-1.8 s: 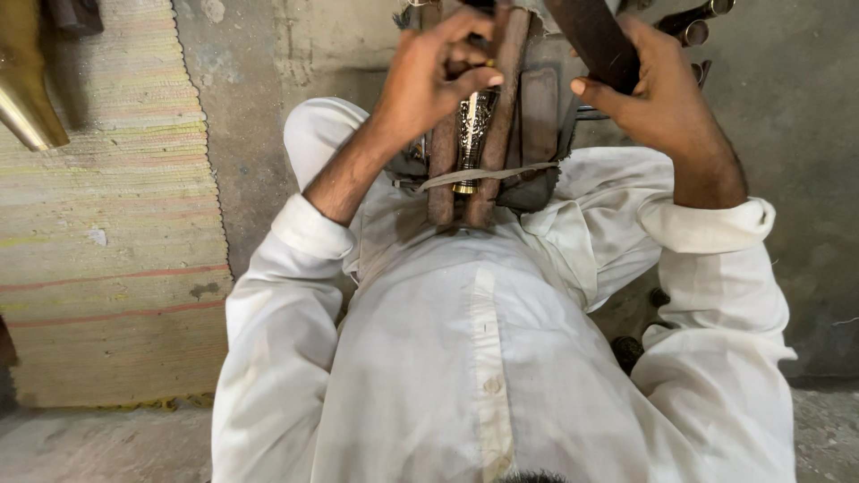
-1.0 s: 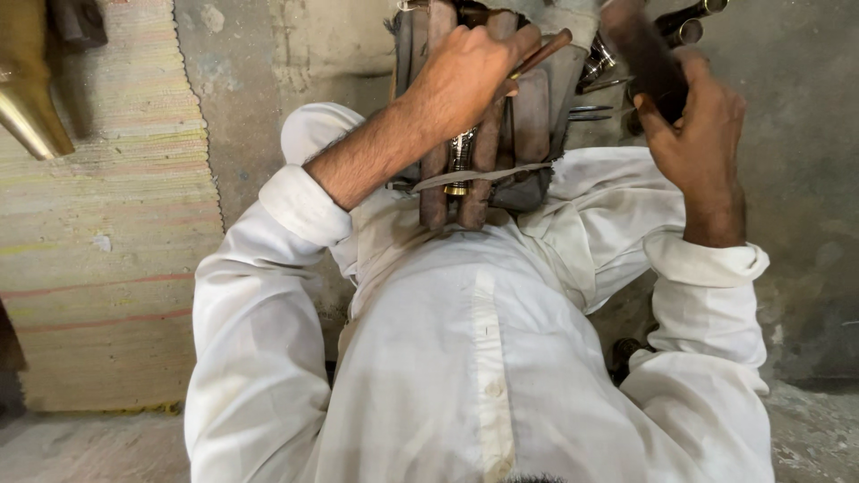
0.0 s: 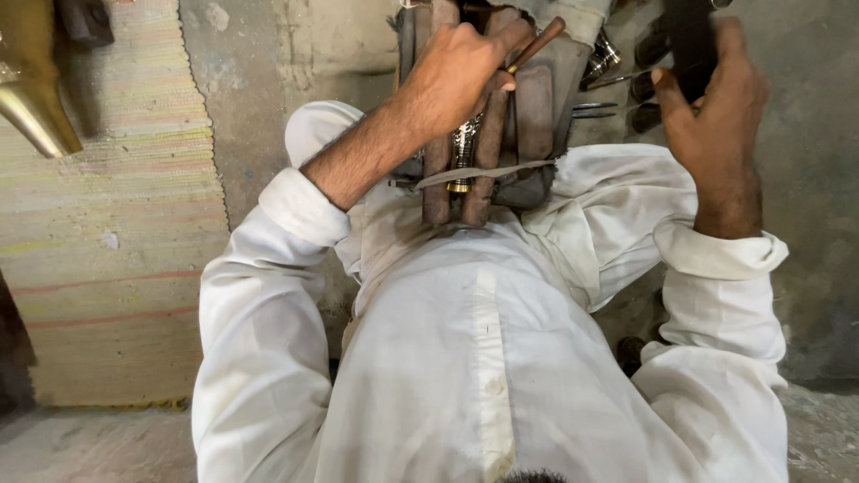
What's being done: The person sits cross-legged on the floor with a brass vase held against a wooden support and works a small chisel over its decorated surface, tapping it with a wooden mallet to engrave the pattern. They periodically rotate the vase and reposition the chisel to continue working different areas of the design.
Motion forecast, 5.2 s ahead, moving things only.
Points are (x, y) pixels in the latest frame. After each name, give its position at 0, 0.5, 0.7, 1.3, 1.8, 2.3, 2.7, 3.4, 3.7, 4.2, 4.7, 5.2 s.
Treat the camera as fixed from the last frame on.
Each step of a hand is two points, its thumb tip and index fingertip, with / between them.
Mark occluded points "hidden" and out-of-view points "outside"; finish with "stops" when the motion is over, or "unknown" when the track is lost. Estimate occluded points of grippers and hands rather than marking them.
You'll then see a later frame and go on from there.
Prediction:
small chisel with reddish handle: (523, 58) (520, 61) (517, 60) (518, 60) (489, 54) (409, 122) (408, 122) (489, 107) stops
dark wooden mallet stick: (693, 47) (658, 77) (693, 51) (665, 63) (651, 90) (543, 89) (483, 56) (594, 91) (625, 70) (641, 57) (631, 59) (651, 45)
left hand: (513, 82)/(524, 32) (509, 83)/(517, 35) (507, 83)/(515, 27) (506, 83)/(513, 32) (495, 75)/(488, 32) (423, 141)/(412, 115) (421, 140)/(411, 113) (491, 131)/(486, 90) (485, 129)/(477, 89) (485, 126)/(476, 89) (484, 131)/(482, 88) (482, 131)/(482, 92)
right hand: (659, 82)/(682, 48) (659, 90)/(671, 56) (655, 82)/(678, 51) (661, 77)/(677, 42) (637, 110)/(653, 77) (510, 117)/(530, 101) (449, 89)/(477, 37) (574, 119)/(594, 94) (616, 78)/(622, 61) (632, 73)/(621, 35) (627, 72)/(629, 55) (643, 65)/(637, 54)

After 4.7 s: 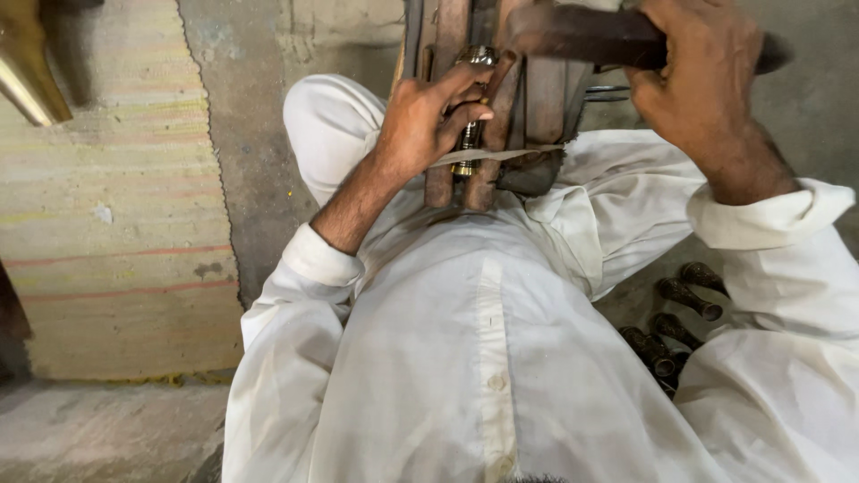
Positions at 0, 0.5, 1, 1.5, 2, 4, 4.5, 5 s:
small chisel with reddish handle: (491, 87) (490, 90) (494, 93) (463, 70) (420, 73) (458, 87) (452, 84) (428, 86)
dark wooden mallet stick: (644, 40) (666, 26) (668, 46) (588, 48) (491, 29) hidden hidden hidden
left hand: (489, 112)/(488, 67) (487, 112)/(489, 71) (488, 115)/(493, 74) (472, 89)/(458, 58) (439, 92)/(420, 58) (477, 104)/(448, 79) (477, 104)/(448, 82) (448, 98)/(423, 77)
right hand: (639, 55)/(642, 36) (656, 47)/(652, 36) (670, 71)/(664, 45) (557, 81)/(584, 34) (450, 64)/(487, 30) unknown

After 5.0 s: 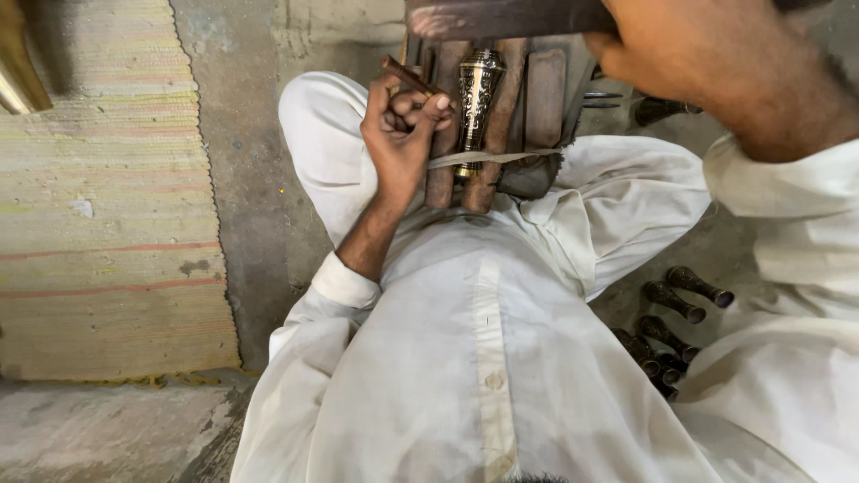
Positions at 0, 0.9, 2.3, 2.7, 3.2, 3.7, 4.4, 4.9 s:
small chisel with reddish handle: (421, 86) (375, 75) (493, 74) (495, 74) (496, 75) (493, 86) stops
dark wooden mallet stick: hidden (480, 31) (648, 61) (633, 62) (637, 80) (614, 85) (630, 84) (628, 79)
left hand: (441, 99)/(417, 77) (395, 90)/(377, 55) (486, 95)/(495, 53) (487, 92)/(496, 52) (490, 97)/(500, 54) (489, 107)/(502, 64) stops

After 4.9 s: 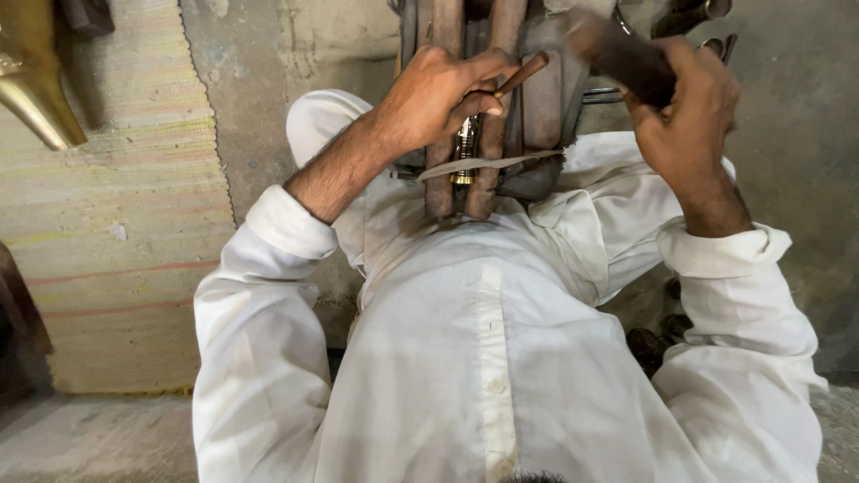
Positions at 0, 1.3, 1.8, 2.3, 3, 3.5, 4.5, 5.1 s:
small chisel with reddish handle: (507, 87) (503, 105) (506, 105) (508, 104) (492, 107) (495, 87) stops
dark wooden mallet stick: (642, 70) (677, 74) (659, 93) (655, 90) (679, 95) (625, 92) (636, 37) (651, 39)
left hand: (502, 108)/(512, 69) (492, 121)/(506, 89) (489, 114)/(508, 89) (492, 115)/(508, 89) (485, 113)/(499, 87) (497, 113)/(494, 71) (489, 111)/(483, 68) (489, 111)/(486, 70)
right hand: (629, 82)/(646, 58) (630, 101)/(656, 86) (669, 111)/(665, 80) (668, 104)/(663, 79) (673, 111)/(672, 78) (607, 118)/(631, 88) (622, 51)/(631, 10) (631, 53)/(637, 25)

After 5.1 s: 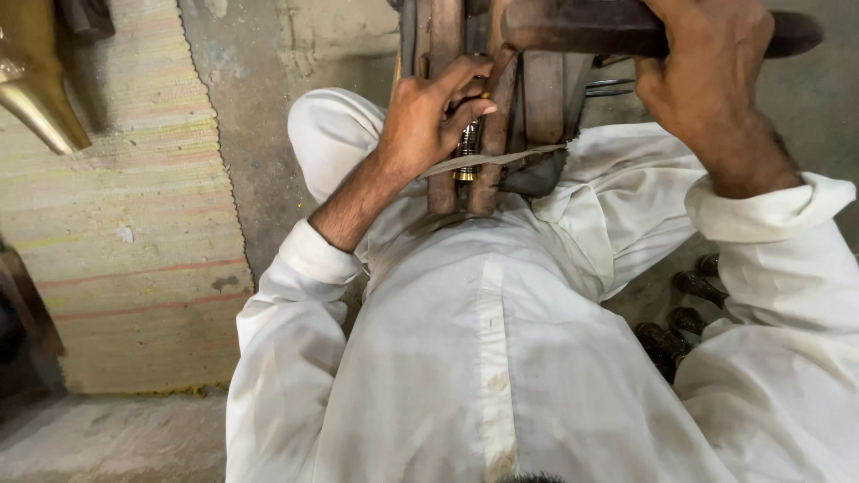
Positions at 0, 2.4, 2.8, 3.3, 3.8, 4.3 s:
small chisel with reddish handle: (491, 81) (474, 89) (473, 92) (502, 89) stops
dark wooden mallet stick: (655, 28) hidden hidden (588, 42) (632, 58) (636, 68)
left hand: (492, 105)/(488, 63) (481, 112)/(465, 74) (480, 115)/(462, 81) (497, 114)/(499, 73) stops

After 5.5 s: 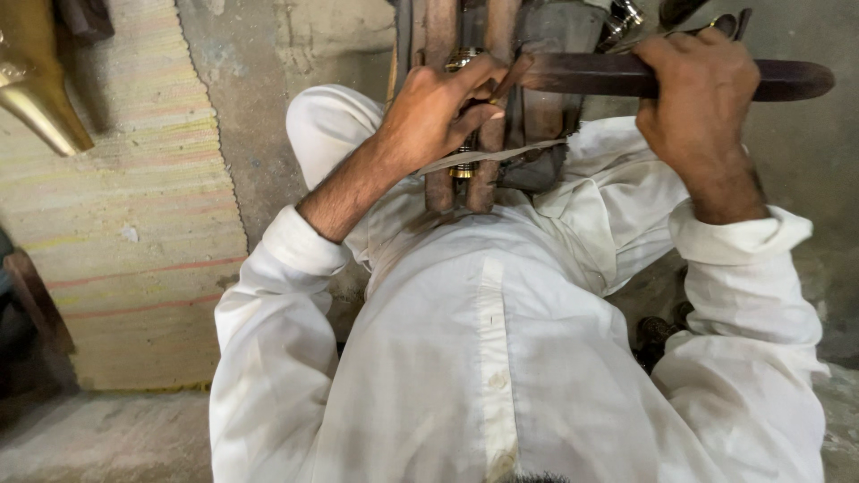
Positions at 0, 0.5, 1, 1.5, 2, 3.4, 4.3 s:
small chisel with reddish handle: (502, 90) (404, 94) (404, 99) (412, 95) (391, 110) (368, 81) (465, 52)
dark wooden mallet stick: (671, 76) (605, 128) (606, 131) (607, 130) (597, 128) (460, 24) outside
left hand: (498, 113)/(495, 75) (422, 113)/(407, 85) (423, 114)/(409, 84) (430, 112)/(418, 82) (411, 120)/(397, 94) (392, 95)/(372, 68) (473, 66)/(455, 33)
right hand: (653, 80)/(648, 60) (574, 128)/(581, 116) (582, 107)/(580, 104) (580, 108)/(582, 99) (572, 109)/(575, 102) (439, 71)/(477, 34) (588, 25)/outside

